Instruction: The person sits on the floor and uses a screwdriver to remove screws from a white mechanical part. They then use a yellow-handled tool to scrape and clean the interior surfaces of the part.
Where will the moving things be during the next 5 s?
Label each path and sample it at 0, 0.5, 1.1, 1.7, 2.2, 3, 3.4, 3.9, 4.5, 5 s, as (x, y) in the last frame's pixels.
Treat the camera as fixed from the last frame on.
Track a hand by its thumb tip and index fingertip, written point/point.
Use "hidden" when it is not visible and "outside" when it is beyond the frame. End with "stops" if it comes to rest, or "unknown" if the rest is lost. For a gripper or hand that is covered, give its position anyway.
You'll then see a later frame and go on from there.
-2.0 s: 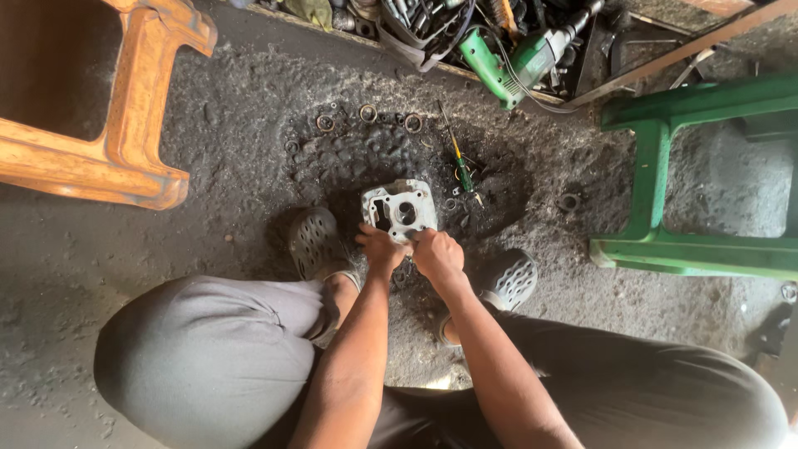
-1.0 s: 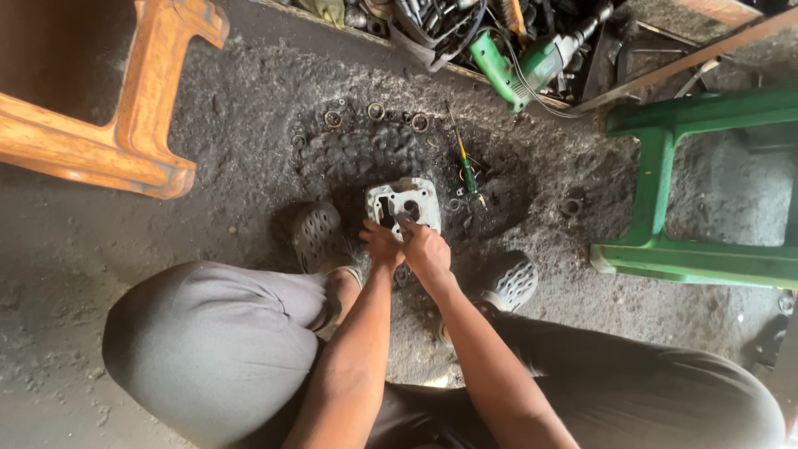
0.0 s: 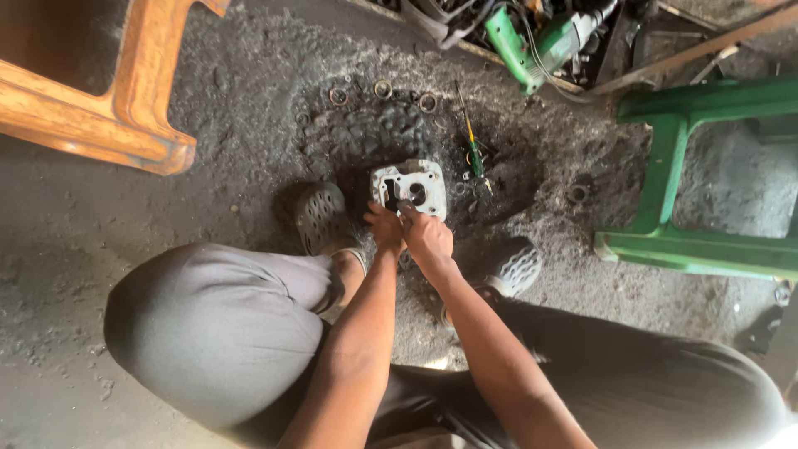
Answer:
flat metal scraper blade: (405, 207) (409, 215) (405, 208) (404, 203) (406, 206) (331, 180) hidden hidden hidden (397, 190)
left hand: (381, 206)/(374, 212) (402, 221)/(370, 206) (408, 223)/(369, 208) (400, 212)/(368, 206) (406, 212)/(371, 207) unknown
right hand: (409, 222)/(404, 211) (406, 222)/(408, 223) (405, 216)/(401, 208) (403, 210)/(400, 204) (403, 214)/(404, 210) (335, 200)/(336, 205) (345, 185)/(341, 184) (356, 179)/(347, 181) (411, 215)/(410, 220) (393, 195)/(396, 197)

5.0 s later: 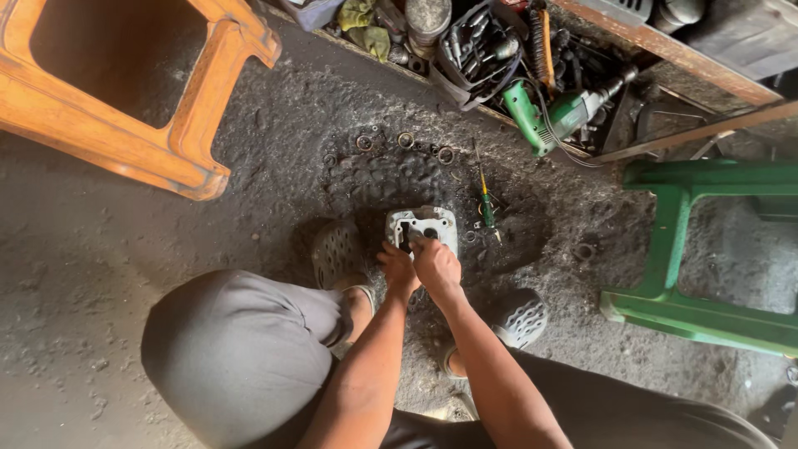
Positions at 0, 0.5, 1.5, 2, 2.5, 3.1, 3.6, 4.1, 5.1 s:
flat metal scraper blade: (415, 236) (397, 222) (418, 230) (406, 225) (401, 248) (399, 235) (408, 240) (408, 224) (417, 228)
left hand: (415, 253)/(383, 241) (418, 251)/(380, 246) (421, 245)/(384, 241) (409, 257)/(384, 248) (391, 250)/(401, 233) (407, 266)/(408, 243) (410, 257)/(410, 236) (423, 250)/(382, 244) (425, 247)/(384, 244)
right hand: (412, 241)/(415, 242) (404, 237)/(406, 235) (409, 237)/(413, 236) (407, 237)/(412, 237) (402, 248)/(403, 246) (394, 241)/(398, 235) (399, 238)/(401, 233) (406, 230)/(407, 227) (417, 235)/(418, 231)

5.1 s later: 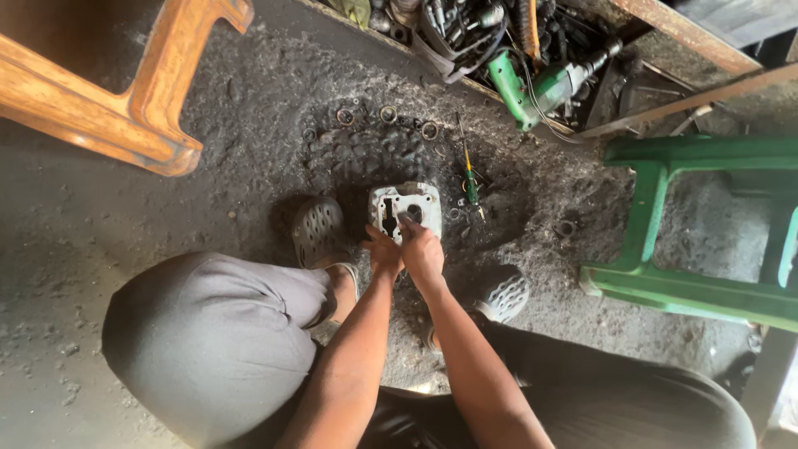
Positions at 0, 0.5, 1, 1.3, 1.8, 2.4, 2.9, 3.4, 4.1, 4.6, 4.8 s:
flat metal scraper blade: (405, 221) (411, 218) (407, 233) (451, 215) (455, 211) (462, 221) (415, 250) (422, 228) (421, 237) (414, 239) (412, 243)
left hand: (407, 241)/(365, 228) (410, 240)/(364, 227) (405, 241)/(364, 223) (396, 200)/(355, 210) (389, 203)/(365, 216) (421, 192)/(385, 160) (422, 196)/(385, 167) stops
right hand: (403, 228)/(405, 224) (405, 224)/(408, 223) (405, 232)/(405, 225) (435, 219)/(447, 210) (443, 221)/(440, 216) (443, 243)/(445, 247) (412, 258)/(418, 265) (414, 254)/(420, 263) (410, 253)/(414, 263) (406, 252)/(409, 263) (410, 250)/(414, 249)

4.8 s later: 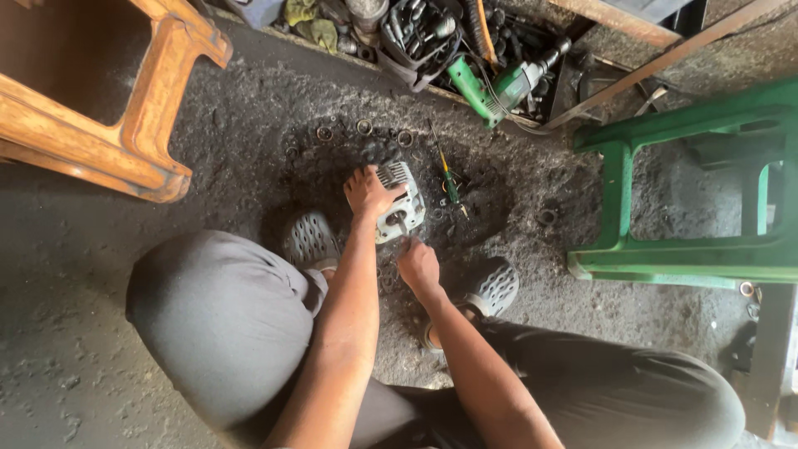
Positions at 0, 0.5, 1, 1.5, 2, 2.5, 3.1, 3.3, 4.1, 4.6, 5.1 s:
flat metal scraper blade: (405, 231) (428, 206) (421, 217) (414, 220) (424, 218) (419, 221) (417, 219) (412, 220) stops
right hand: (405, 236)/(408, 237) (413, 210)/(416, 212) (409, 213)/(418, 217) (413, 214)/(416, 220) (415, 215)/(418, 220) (413, 216)/(416, 224) (410, 215)/(416, 227) (406, 217)/(411, 227) (407, 216)/(412, 226) (405, 216)/(408, 227) (409, 219)/(406, 222)

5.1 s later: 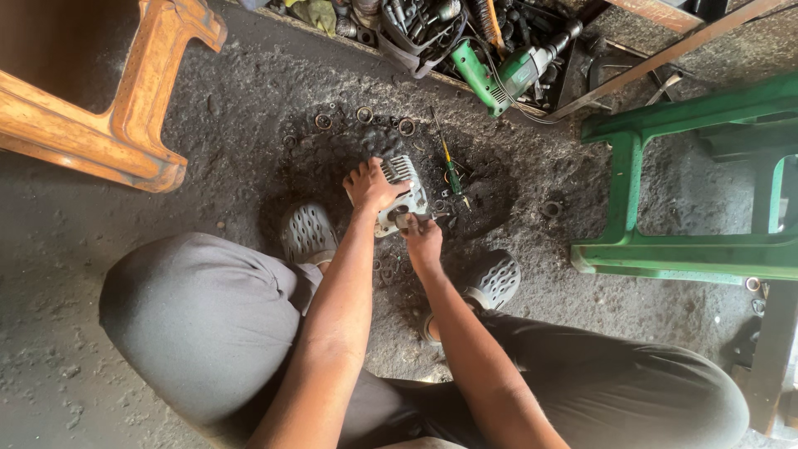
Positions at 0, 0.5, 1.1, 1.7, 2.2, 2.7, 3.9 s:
white metal cylinder head: (397, 195) (396, 193) (397, 196) (396, 198) (396, 198) (406, 190) (379, 199)
flat metal scraper blade: (410, 221) (411, 218) (394, 229) (405, 231) (402, 236) (446, 199) (404, 210)
left hand: (411, 186)/(374, 159) (410, 186)/(374, 159) (412, 187)/(372, 158) (411, 190)/(372, 161) (410, 185)/(380, 157) (368, 171)/(362, 180) (365, 175)/(367, 168)
right hand: (408, 215)/(405, 219) (409, 214)/(407, 217) (404, 220)/(397, 218) (406, 223)/(403, 224) (407, 228)/(402, 225) (437, 197)/(437, 200) (392, 208)/(396, 210)

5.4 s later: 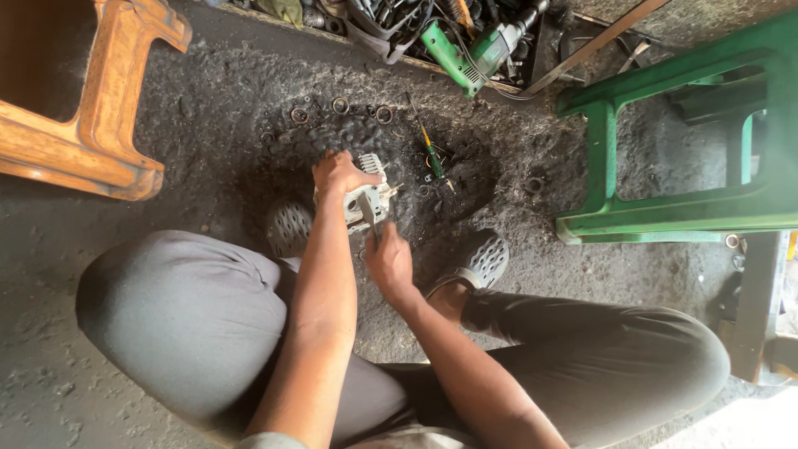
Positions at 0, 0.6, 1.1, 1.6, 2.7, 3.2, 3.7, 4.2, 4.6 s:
flat metal scraper blade: (369, 213) (387, 195) (377, 208) (376, 216) (377, 204) (378, 200) (378, 200) (372, 211) (391, 200)
left hand: (382, 183)/(349, 166) (382, 176)/(346, 160) (381, 175)/(344, 159) (385, 176)/(349, 160) (389, 177)/(358, 157) (387, 175)/(356, 155) (387, 174)/(357, 154) (389, 176)/(357, 151) (395, 180)/(364, 153)
right hand: (375, 237)/(383, 233) (380, 225)/(385, 232) (375, 224)/(379, 232) (379, 224)/(384, 234) (374, 223)/(379, 233) (373, 222)/(379, 232) (375, 221)/(381, 232) (370, 218)/(371, 203) (389, 192)/(393, 201)

